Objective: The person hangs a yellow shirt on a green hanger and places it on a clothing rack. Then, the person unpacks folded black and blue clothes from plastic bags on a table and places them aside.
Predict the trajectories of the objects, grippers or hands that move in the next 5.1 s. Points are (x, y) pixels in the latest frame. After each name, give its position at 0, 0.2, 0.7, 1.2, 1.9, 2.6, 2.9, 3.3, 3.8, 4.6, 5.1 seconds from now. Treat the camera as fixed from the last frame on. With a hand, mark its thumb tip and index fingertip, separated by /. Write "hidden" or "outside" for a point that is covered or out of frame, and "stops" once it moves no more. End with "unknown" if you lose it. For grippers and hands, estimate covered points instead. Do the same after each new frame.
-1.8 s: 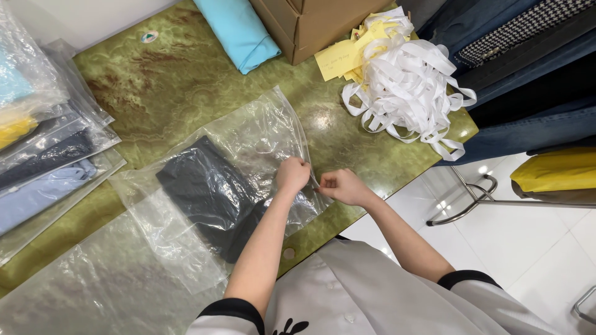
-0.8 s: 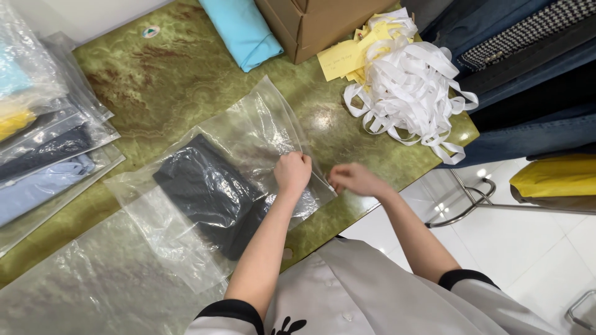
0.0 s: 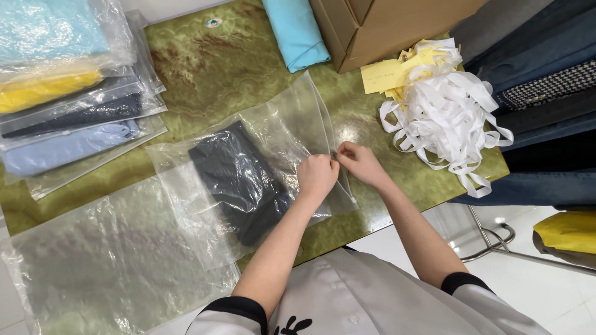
folded black garment: (239, 181) (239, 181) (239, 181) (239, 181) (244, 187) (321, 161) (336, 161) (345, 164) (392, 139) (392, 125) (389, 133)
clear plastic zip bag: (251, 170) (256, 170) (265, 171) (274, 186) (280, 184) (270, 176) (265, 173) stops
left hand: (329, 163)/(328, 169) (331, 164)/(330, 170) (343, 179)/(339, 183) (333, 196)/(330, 197) (214, 181)/(199, 168) (218, 181)/(200, 166) (276, 153)/(257, 136) (295, 153)/(280, 134) (291, 154)/(278, 134) (291, 155)/(279, 134) (273, 164)/(258, 144)
right hand: (338, 157)/(337, 158) (343, 159)/(350, 162) (331, 159)/(330, 155) (253, 164)/(262, 150) (235, 176)/(245, 164) (327, 150)/(334, 144) (347, 149)/(357, 142) (356, 152)/(367, 142) (398, 128)/(409, 114) (361, 147)/(366, 125) (323, 173)/(324, 150)

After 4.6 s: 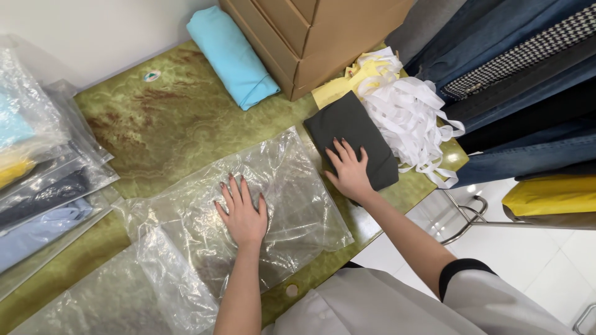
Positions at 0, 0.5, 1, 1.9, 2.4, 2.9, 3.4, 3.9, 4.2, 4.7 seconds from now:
clear plastic zip bag: (237, 216) (237, 216) (253, 225) (198, 282) outside outside (129, 333) stops
left hand: (260, 197)/(243, 179) (243, 212)/(223, 196) (171, 288)/(147, 291) outside outside outside outside (278, 232)/(257, 215) (284, 229)/(266, 214) (286, 228)/(270, 212)
right hand: (328, 172)/(327, 150) (296, 208)/(292, 184) (318, 193)/(329, 168) (270, 197)/(277, 199) (165, 302)/(171, 297) outside (208, 264)/(199, 243) (381, 180)/(401, 164) (379, 177)/(401, 166) (375, 174)/(391, 172)

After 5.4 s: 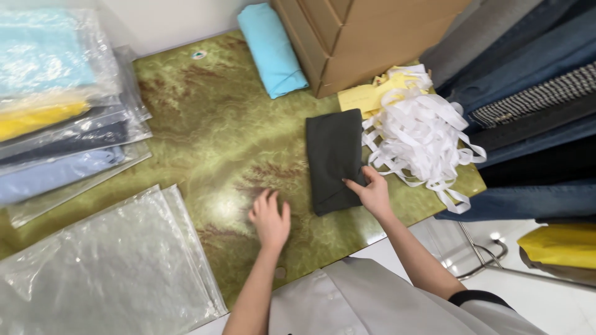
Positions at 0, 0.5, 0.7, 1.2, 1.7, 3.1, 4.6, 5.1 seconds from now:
folded black garment: (335, 161) (273, 176) (262, 163) (236, 78) (228, 62) (234, 72) stops
folded light blue garment: (37, 51) (37, 51) (37, 51) (37, 51) (37, 51) outside outside (194, 195)
clear plastic zip bag: (51, 56) (51, 56) (51, 56) (51, 56) (51, 56) outside outside (121, 222)
left hand: (286, 204)/(279, 193) (278, 187)/(270, 190) (264, 173)/(254, 174) (228, 82)/(217, 81) (251, 100)/(240, 76) outside (53, 129)/(56, 134) (200, 190)/(195, 185)
right hand: (346, 182)/(354, 179) (283, 190)/(293, 184) (273, 172)/(281, 166) (282, 132)/(285, 120) (273, 133)/(272, 122) (58, 45)/(70, 49) (195, 110)/(190, 111) (271, 167)/(262, 169)

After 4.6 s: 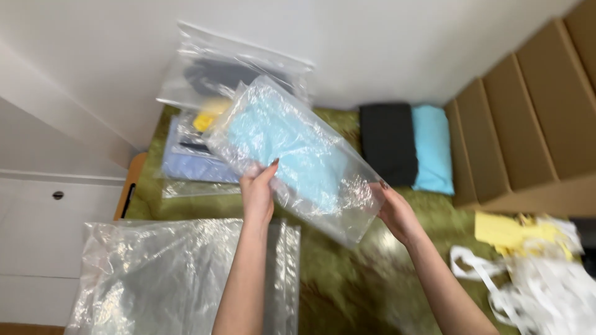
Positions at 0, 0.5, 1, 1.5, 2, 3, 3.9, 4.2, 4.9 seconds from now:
folded light blue garment: (287, 154) (373, 271) (418, 282) (415, 279) (424, 283) (463, 271) stops
clear plastic zip bag: (293, 160) (368, 286) (412, 289) (411, 285) (407, 273) (420, 275) (427, 285) stops
left hand: (282, 160)/(277, 163) (373, 273)/(365, 262) (421, 295)/(387, 264) outside/(440, 333) (384, 321)/(381, 313) outside outside outside outside/(354, 329)
right hand: (382, 188)/(371, 184) (419, 270)/(398, 262) (443, 294)/(437, 285) (447, 293)/(437, 289) (450, 297)/(443, 288) (429, 299)/(432, 287) outside outside outside

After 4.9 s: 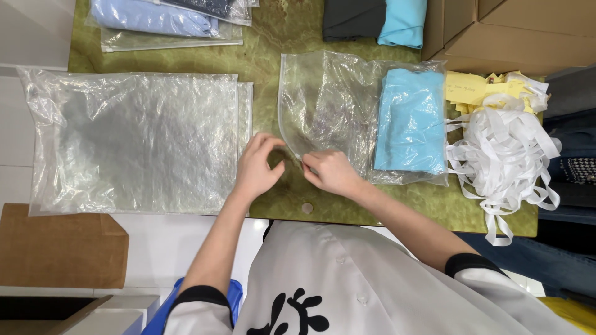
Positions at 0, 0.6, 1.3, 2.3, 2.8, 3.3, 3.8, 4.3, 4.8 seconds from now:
clear plastic zip bag: (363, 118) (363, 115) (364, 111) (372, 100) (363, 98) (363, 110) (363, 118) stops
left hand: (281, 164)/(283, 146) (305, 154)/(299, 158) (299, 133)/(290, 139) (293, 51)/(287, 56) (290, 98)/(285, 103) (303, 120)/(298, 123) (303, 129)/(299, 133) (315, 126)/(327, 130) (371, 115)/(360, 108)
right hand: (304, 166)/(311, 171) (309, 165)/(315, 165) (306, 152)/(316, 158) (320, 144)/(337, 157) (313, 151)/(329, 165) (304, 165)/(321, 173) (316, 152)/(318, 161) (321, 110)/(331, 122) (333, 102)/(348, 118)

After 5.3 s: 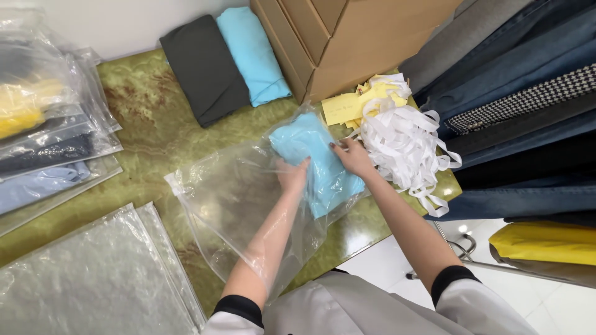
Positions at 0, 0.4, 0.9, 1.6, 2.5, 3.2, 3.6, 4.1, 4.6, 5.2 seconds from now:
folded light blue garment: (317, 163) (319, 163) (315, 164) (283, 215) outside (262, 201) (242, 129) (228, 48) (226, 46) (232, 57)
clear plastic zip bag: (265, 200) (264, 201) (255, 202) (273, 215) (273, 207) (260, 214) (260, 214) (260, 214) (260, 214) (269, 219)
left hand: (311, 156)/(285, 158) (315, 146)/(295, 157) (322, 152)/(303, 155) (292, 203)/(273, 196) outside (258, 174)/(233, 182) (228, 132)/(215, 132) (216, 187)/(192, 174) (205, 186)/(187, 173) (199, 247)/(186, 240)
right hand: (331, 145)/(340, 143) (328, 146)/(332, 142) (333, 146)/(332, 145) (334, 138)/(333, 141) (326, 159)/(322, 162) (271, 208)/(282, 178) (255, 144)/(265, 112) (236, 45)/(255, 20) (216, 71)/(219, 45) (218, 182)/(222, 173)

